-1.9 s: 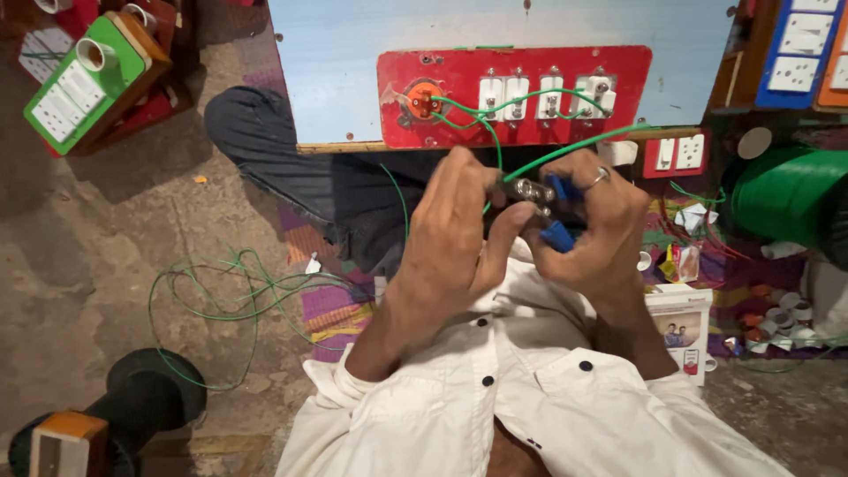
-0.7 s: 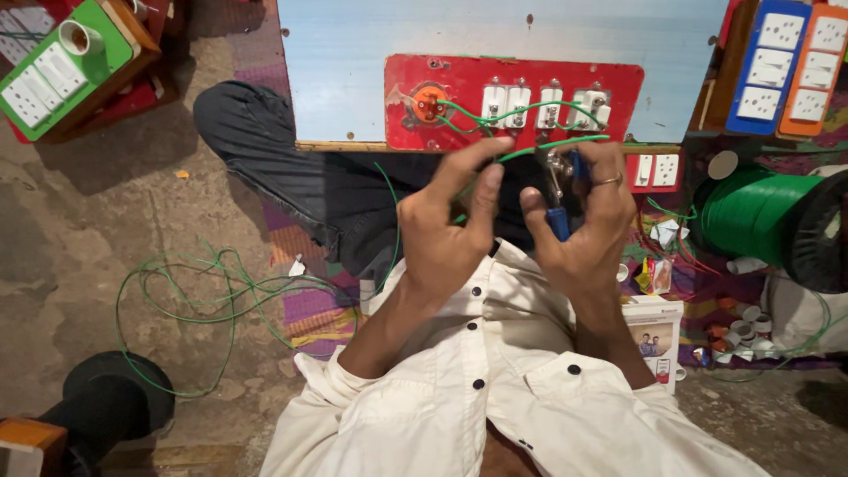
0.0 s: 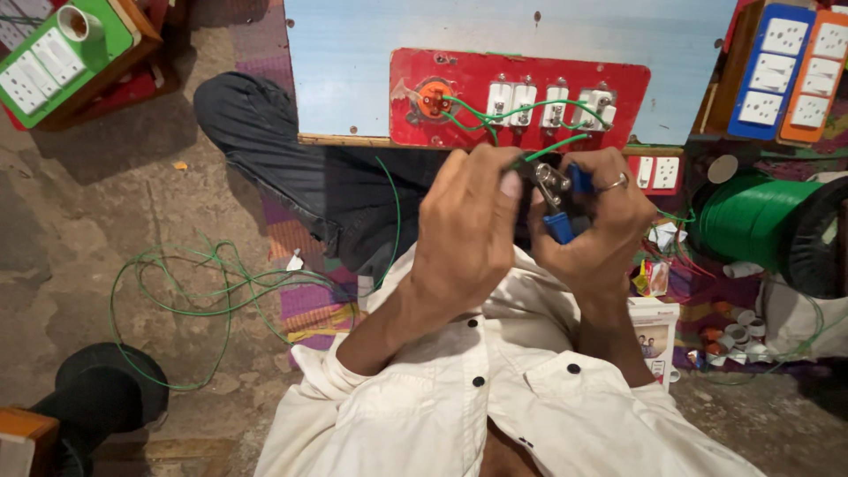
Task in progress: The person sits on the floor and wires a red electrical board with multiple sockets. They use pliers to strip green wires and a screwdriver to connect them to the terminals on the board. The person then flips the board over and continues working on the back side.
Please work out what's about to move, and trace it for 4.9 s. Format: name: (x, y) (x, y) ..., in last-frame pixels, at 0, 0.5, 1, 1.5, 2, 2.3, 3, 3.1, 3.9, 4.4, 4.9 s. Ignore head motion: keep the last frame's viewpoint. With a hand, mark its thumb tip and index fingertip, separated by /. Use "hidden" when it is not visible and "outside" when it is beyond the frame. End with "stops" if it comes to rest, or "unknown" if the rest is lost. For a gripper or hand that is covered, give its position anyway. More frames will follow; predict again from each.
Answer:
blue-handled pliers: (554, 193) (608, 194) (547, 200) (562, 211) (603, 196) (802, 235) (561, 211) (555, 217) (562, 206) (583, 194) hidden
green wire: (522, 160) (517, 186) (507, 181) (531, 197) (531, 210) (435, 239) (520, 184) (523, 190) (489, 201) (503, 178) (476, 209)
left hand: (520, 175)/(514, 167) (542, 180)/(479, 194) (512, 178)/(512, 152) (543, 212)/(505, 206) (589, 246)/(505, 239) (374, 212)/(408, 228) (518, 193)/(511, 175) (520, 194)/(513, 175) (532, 187)/(461, 212) (503, 159)/(469, 210) (470, 148)/(473, 136)
right hand: (540, 189)/(566, 170) (580, 221)/(573, 185) (523, 212)/(544, 166) (539, 217)/(557, 193) (581, 229)/(587, 185) (715, 231)/(710, 181) (532, 225)/(542, 161) (533, 231)/(541, 170) (537, 256)/(544, 195) (560, 249)/(557, 194) (625, 6)/outside

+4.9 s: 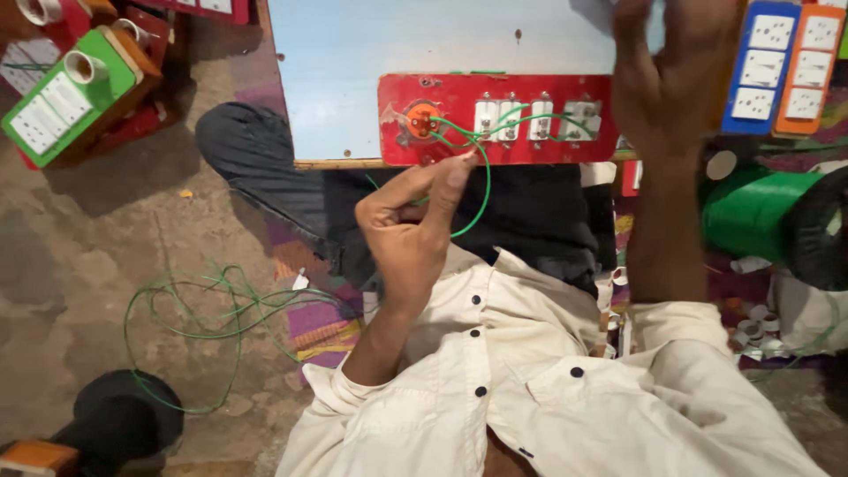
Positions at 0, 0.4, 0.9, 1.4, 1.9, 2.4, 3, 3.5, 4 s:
green wire: (469, 225) (496, 187) (491, 198) (486, 217) (483, 234) (482, 227) (465, 207) (465, 214) (452, 211)
left hand: (460, 167)/(461, 154) (548, 211)/(547, 193) (555, 228)/(555, 208) (567, 242)/(565, 221) (579, 259)/(577, 238) (575, 260)/(555, 249) (531, 251)/(480, 261) (506, 238)/(495, 252) (535, 245)/(555, 231)
right hand: (603, 21)/(606, 5) (640, 156)/(614, 170) (653, 191)/(614, 170) (662, 206)/(658, 191) (664, 204)/(653, 208) (597, 209)/(612, 196) (679, 198)/(718, 170) (606, 240)/(605, 217) (625, 238)/(641, 231)

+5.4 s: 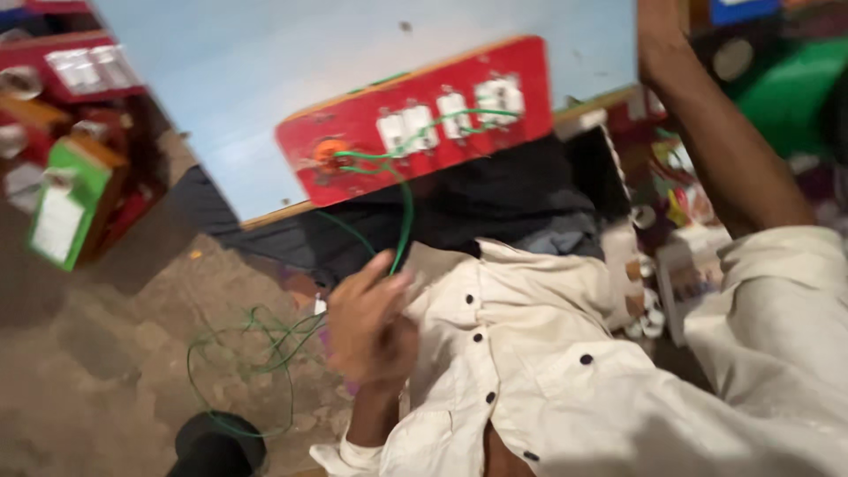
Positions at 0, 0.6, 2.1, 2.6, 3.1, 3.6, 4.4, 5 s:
green wire: (404, 238) (314, 229) (403, 193) (366, 159) (387, 168) (386, 161) (393, 154) (397, 167)
yellow-handled screwdriver: hidden hidden (534, 156) (537, 116) (536, 128) (495, 132) (497, 140) (472, 140)
left hand: (386, 287)/(388, 278) (229, 166)/(192, 204) (398, 155)/(362, 143) (399, 155)/(365, 145) (475, 129)/(435, 112) (469, 121)/(434, 125) (467, 112)/(431, 126) (434, 139)/(398, 150)

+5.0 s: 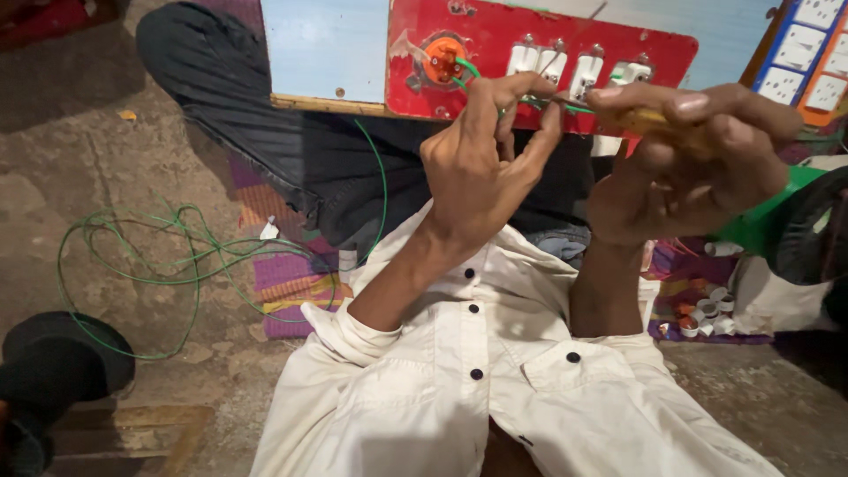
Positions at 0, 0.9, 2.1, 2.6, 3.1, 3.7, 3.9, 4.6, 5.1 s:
green wire: (501, 114) (498, 122) (490, 118) (490, 115) (507, 98) (515, 92) (512, 89) (495, 105) (496, 105)
yellow-handled screwdriver: (631, 118) (618, 129) (617, 123) (610, 125) (641, 107) (628, 124) (612, 132) (590, 96) (571, 114)
left hand: (553, 101)/(519, 95) (549, 109)/(529, 101) (549, 107)/(517, 108) (547, 109)/(518, 103) (560, 90)/(531, 84) (560, 91)/(537, 76) (560, 89)/(529, 76) (530, 85)/(488, 91) (531, 83)/(495, 83)
right hand: (659, 143)/(725, 123) (635, 168)/(658, 132) (640, 138)/(706, 101) (619, 138)/(673, 118) (664, 109)/(732, 83) (658, 123)/(655, 110) (655, 121)/(656, 104) (633, 125)/(653, 89) (589, 128)/(606, 113)

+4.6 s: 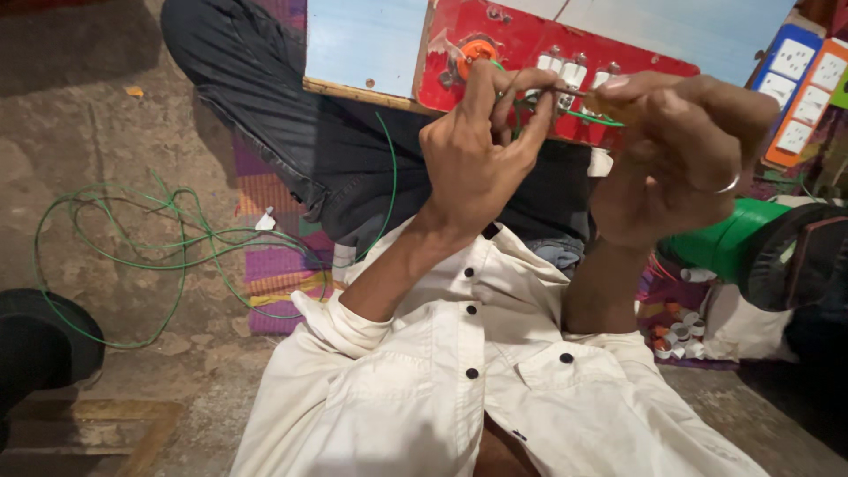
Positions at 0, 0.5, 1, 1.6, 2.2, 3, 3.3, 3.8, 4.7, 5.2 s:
green wire: (517, 109) (517, 108) (517, 108) (505, 83) (471, 117) (477, 119) (483, 118) (448, 95) (477, 80) (456, 77)
yellow-handled screwdriver: (610, 103) (593, 117) (601, 122) (593, 164) (680, 138) (635, 129) (621, 132) (584, 112) (652, 130) (628, 128)
left hand: (550, 94)/(513, 94) (551, 92)/(520, 87) (554, 88)/(519, 79) (522, 127)/(523, 105) (443, 97)/(465, 54) (442, 101)/(473, 53) (463, 103)/(488, 56) (469, 106)/(487, 73) (502, 97)/(513, 66) (513, 109)/(536, 57)
right hand: (646, 132)/(666, 101) (608, 131)/(627, 116) (598, 150)/(625, 133) (550, 130)/(569, 120) (621, 103)/(635, 116) (585, 97)/(601, 105) (571, 96)/(590, 82) (557, 90)/(567, 80) (611, 101)/(609, 74) (597, 106)/(600, 92)

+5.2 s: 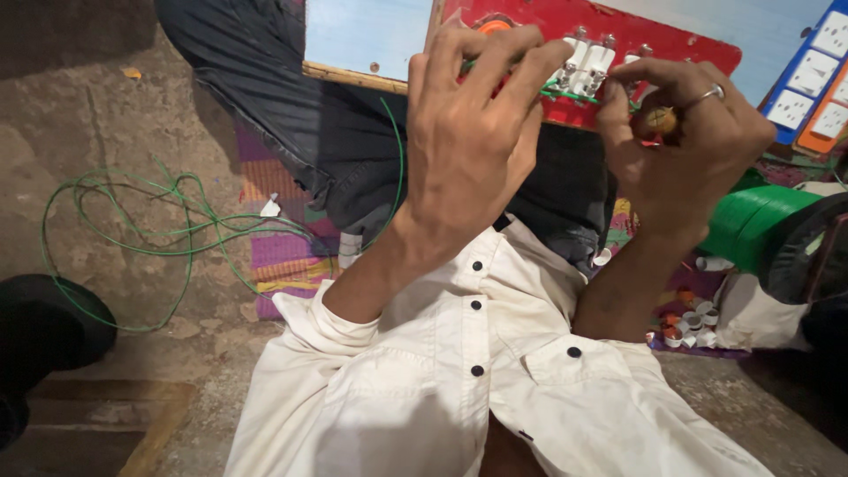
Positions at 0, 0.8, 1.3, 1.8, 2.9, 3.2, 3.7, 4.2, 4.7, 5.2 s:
green wire: (472, 66) (481, 83) (428, 127) (425, 129) (444, 128) (449, 126) (448, 129) (447, 126) (433, 121) (438, 124)
yellow-handled screwdriver: (657, 122) (719, 132) (700, 110) (640, 166) (726, 131) (705, 116) (701, 113) (684, 131) (679, 105) (677, 109)
left hand: (532, 101)/(562, 46) (544, 95)/(565, 61) (538, 107)/(585, 53) (534, 105)/(581, 50) (630, 106)/(629, 58) (628, 105)/(632, 72) (626, 106)/(624, 79) (624, 100)/(616, 53) (589, 96)/(589, 71) (595, 99)/(601, 69)
right hand: (623, 97)/(628, 82) (669, 85)/(676, 70) (658, 73)/(666, 85) (622, 91)/(636, 84) (815, 199)/(809, 150) (741, 157)/(793, 122) (757, 139)/(792, 95) (758, 132)/(813, 118) (731, 104)/(810, 88) (759, 132)/(787, 100)

